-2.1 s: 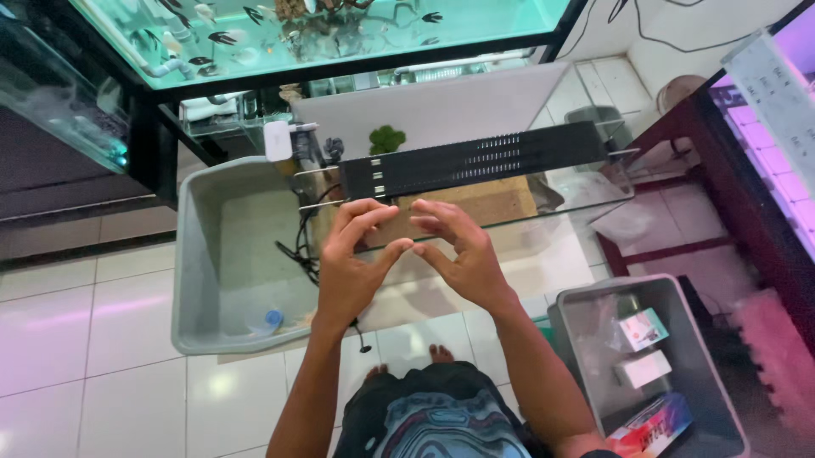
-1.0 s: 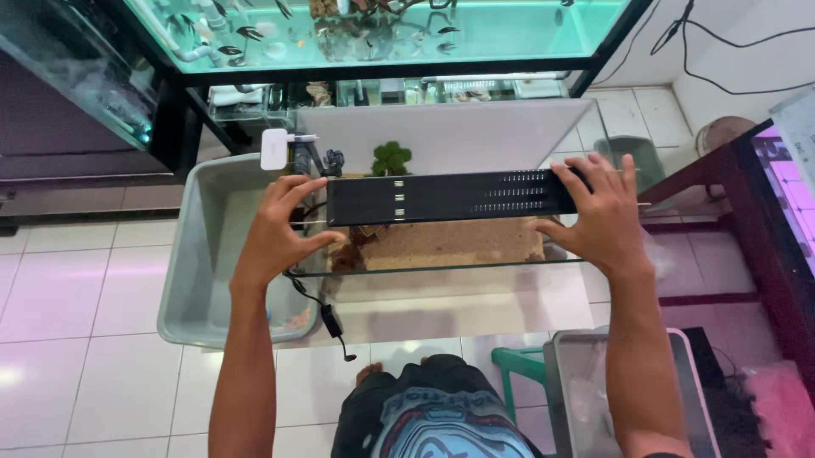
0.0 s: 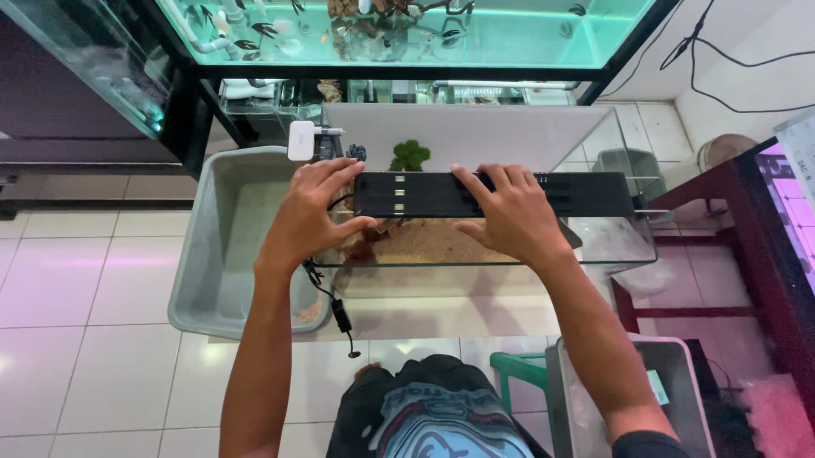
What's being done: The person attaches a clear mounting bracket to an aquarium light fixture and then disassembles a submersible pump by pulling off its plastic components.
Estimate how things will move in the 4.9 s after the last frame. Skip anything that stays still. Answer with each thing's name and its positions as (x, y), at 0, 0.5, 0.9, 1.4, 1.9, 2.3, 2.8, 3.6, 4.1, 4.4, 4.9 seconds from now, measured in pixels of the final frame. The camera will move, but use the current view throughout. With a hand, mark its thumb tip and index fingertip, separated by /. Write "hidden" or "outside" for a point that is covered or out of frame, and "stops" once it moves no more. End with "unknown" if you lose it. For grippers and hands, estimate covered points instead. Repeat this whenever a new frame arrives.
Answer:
black LED aquarium light bar with cord: (492, 195) (493, 200) (489, 218) (478, 247) (487, 271) (511, 299) (522, 336) (446, 370) (450, 438) (455, 452) (463, 444)
wire mounting bracket with black clip: (336, 196) (322, 201) (299, 221) (283, 265) (287, 286) (303, 309) (320, 341) (317, 369) (339, 424) (337, 434) (348, 415)
wire mounting bracket with black clip: (651, 197) (654, 204) (661, 223) (648, 235) (662, 264) (697, 300) (701, 350) (544, 384) outside outside outside
left hand: (374, 225)/(364, 165) (365, 231)/(345, 161) (337, 247)/(308, 170) (290, 266)/(318, 206) (312, 326)/(332, 229) (356, 326)/(353, 257) (361, 338)/(354, 289) (306, 378)/(320, 319) (339, 427)/(325, 374) (337, 411)/(314, 376) (342, 401)/(321, 358)
right hand: (462, 228)/(458, 168) (486, 197)/(460, 168) (489, 222)/(458, 184) (499, 258)/(459, 207) (506, 270)/(469, 231) (514, 290)/(480, 246) (507, 315)/(480, 277) (454, 343)/(433, 314) (469, 377)/(451, 357) (467, 391)/(450, 372) (467, 391)/(451, 370)

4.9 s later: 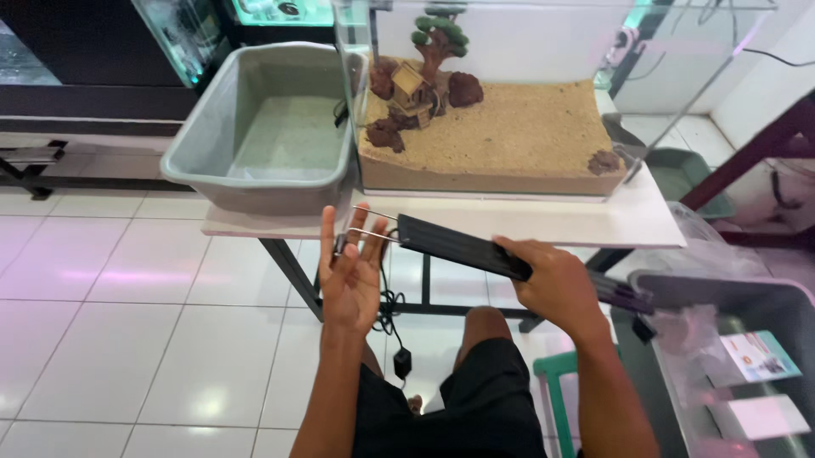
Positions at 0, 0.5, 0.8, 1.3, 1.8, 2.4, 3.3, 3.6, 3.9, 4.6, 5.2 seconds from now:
black LED aquarium light bar with cord: (522, 265) (497, 264) (487, 273) (470, 295) (472, 308) (474, 309) (494, 318) (501, 317) (509, 318) (497, 320) (490, 316)
wire mounting bracket with black clip: (357, 230) (292, 187) (319, 157) (270, 118) (317, 107) (323, 127) (358, 132) (413, 126) (450, 161) (417, 178) (424, 190)
wire mounting bracket with black clip: (652, 323) hidden hidden hidden hidden hidden (613, 395) (633, 412) (643, 418) (638, 417) (631, 411)
left hand: (350, 246)/(328, 209) (309, 240)/(351, 194) (388, 225)/(379, 183) (371, 187)/(393, 178) (370, 190)/(381, 202) (377, 200)/(376, 221) (363, 183)/(330, 161) (391, 191)/(398, 167) (431, 195)/(428, 179) (434, 225)/(403, 191) (436, 236)/(407, 197)
right hand: (516, 273)/(494, 242) (497, 277)/(487, 262) (480, 286)/(482, 293) (461, 309)/(465, 273) (450, 360)/(469, 265) (462, 351)/(472, 273) (481, 348)/(492, 272) (481, 346)/(494, 274) (488, 345)/(504, 274) (475, 347)/(484, 275) (468, 344)/(478, 272)

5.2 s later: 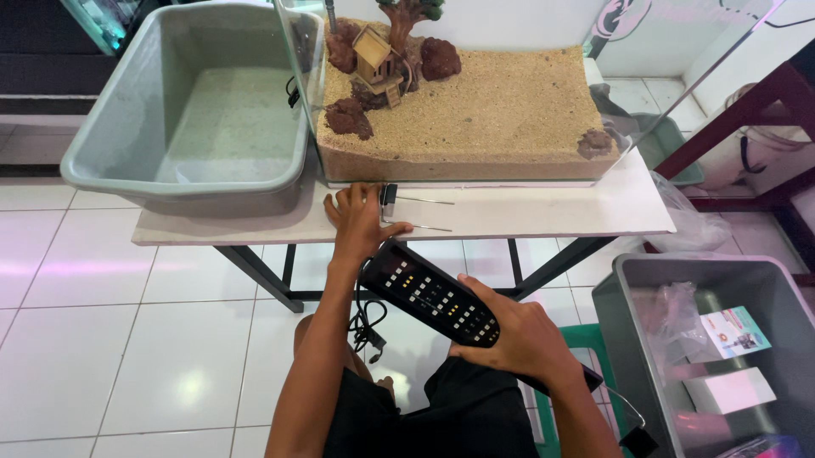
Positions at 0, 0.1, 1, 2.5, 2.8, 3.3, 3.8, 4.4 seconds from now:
black LED aquarium light bar with cord: (478, 324) (480, 320) (451, 272) (431, 238) (429, 239) (387, 241) (243, 213) (224, 253)
wire mounting bracket with black clip: (633, 429) (631, 428) (604, 392) (515, 438) (512, 438) (506, 410) (485, 342) (472, 321)
left hand: (414, 228)/(379, 185) (411, 231)/(380, 182) (428, 302)/(418, 271) (426, 283)/(425, 246) (429, 282)/(429, 248) (405, 243)/(398, 236) (271, 234)/(288, 211) (230, 262)/(239, 243)
right hand: (455, 356)/(463, 275) (456, 352)/(463, 271) (427, 298)/(436, 225) (435, 235)/(443, 188) (436, 232)/(436, 204) (450, 273)/(435, 217) (530, 329)/(461, 275) (415, 341)/(450, 271)

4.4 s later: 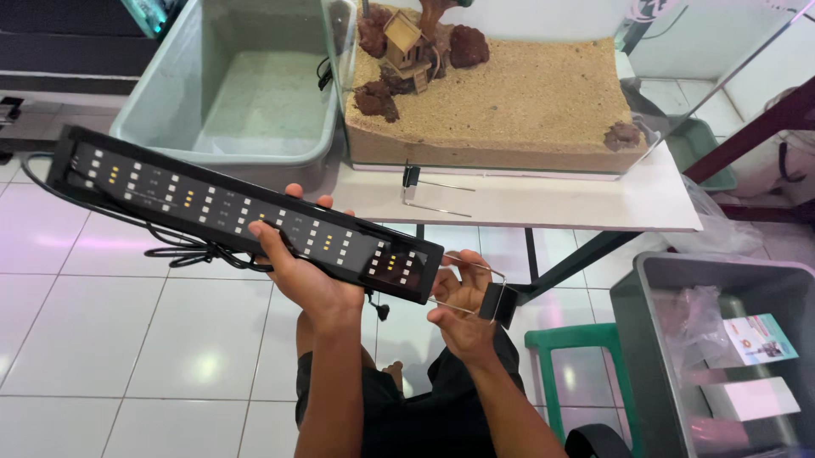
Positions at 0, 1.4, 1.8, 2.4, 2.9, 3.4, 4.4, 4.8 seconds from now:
black LED aquarium light bar with cord: (252, 216) (251, 252) (284, 245) (298, 232) (321, 204) (349, 175) (303, 217) (329, 268)
wire mounting bracket with black clip: (485, 295) (481, 182) (499, 191) stops
left hand: (257, 225)/(266, 209) (247, 250)/(253, 239) (280, 239)/(287, 232) (311, 234)/(314, 223) (360, 235)/(356, 217) (408, 238)/(301, 217) (327, 279)/(356, 216) (324, 333)/(385, 261)
right hand: (428, 316)/(465, 251) (469, 180)/(485, 170) (468, 194)/(505, 166) (514, 196)/(527, 172) (411, 343)/(424, 253) (408, 284)/(441, 253) (383, 340)/(377, 324) (435, 269)/(416, 259)

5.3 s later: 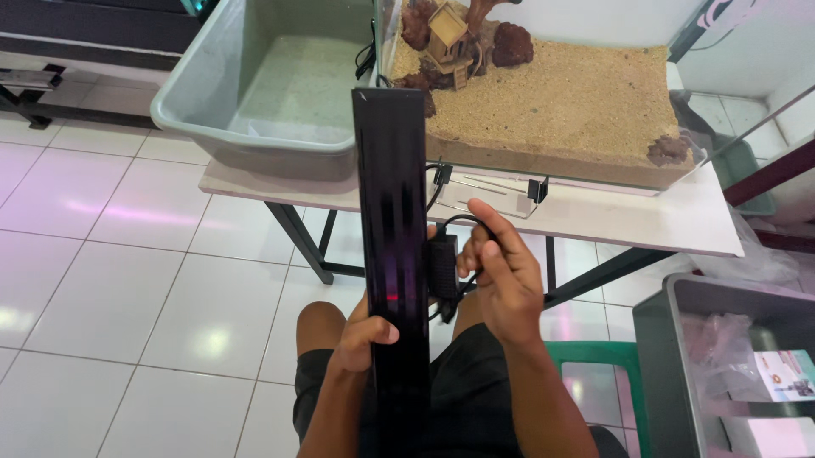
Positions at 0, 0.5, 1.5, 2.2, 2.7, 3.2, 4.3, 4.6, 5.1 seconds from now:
black LED aquarium light bar with cord: (396, 280) (400, 296) (420, 291) (413, 313) (413, 256) (433, 234) (558, 278) (664, 324) outside
left hand: (393, 333)/(404, 301) (388, 342)/(404, 320) (428, 276)/(408, 233) (408, 297)/(444, 285) (403, 270)/(442, 263) (443, 257)/(462, 245) (585, 319)/(582, 236) (689, 374)/(699, 273) outside
right hand: (486, 244)/(478, 203) (465, 242)/(470, 189) (438, 257)/(450, 209) (444, 252)/(459, 186) (414, 227)/(454, 161) (435, 191)/(470, 134) (563, 271)/(598, 214) (680, 315)/(719, 279) outside

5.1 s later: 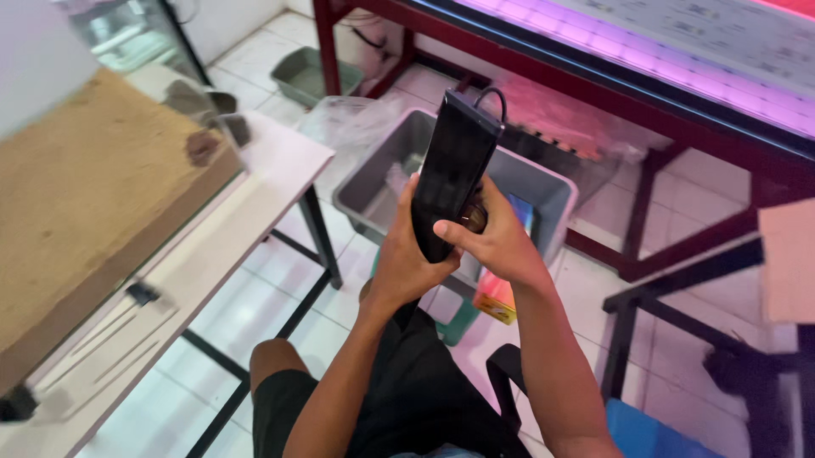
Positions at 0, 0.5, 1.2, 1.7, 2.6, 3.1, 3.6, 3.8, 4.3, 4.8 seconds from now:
black LED aquarium light bar with cord: (441, 216) (479, 206) (446, 205) (413, 214) (359, 227) (399, 223) (413, 243) (429, 246) (431, 217) (304, 252)
left hand: (462, 249)/(414, 166) (494, 245)/(457, 170) (462, 231)/(414, 167) (428, 257)/(382, 187) (367, 247)/(326, 200) (400, 238)/(368, 190) (416, 222)/(412, 195) (441, 231)/(433, 197) (444, 253)/(417, 224) (289, 266)/(296, 233)
right hand: (437, 229)/(446, 183) (474, 228)/(489, 193) (444, 237)/(453, 203) (415, 244)/(420, 224) (353, 247)/(354, 244) (383, 243)/(380, 218) (400, 246)/(401, 221) (420, 244)/(423, 222) (444, 238)/(441, 213) (314, 230)/(309, 180)

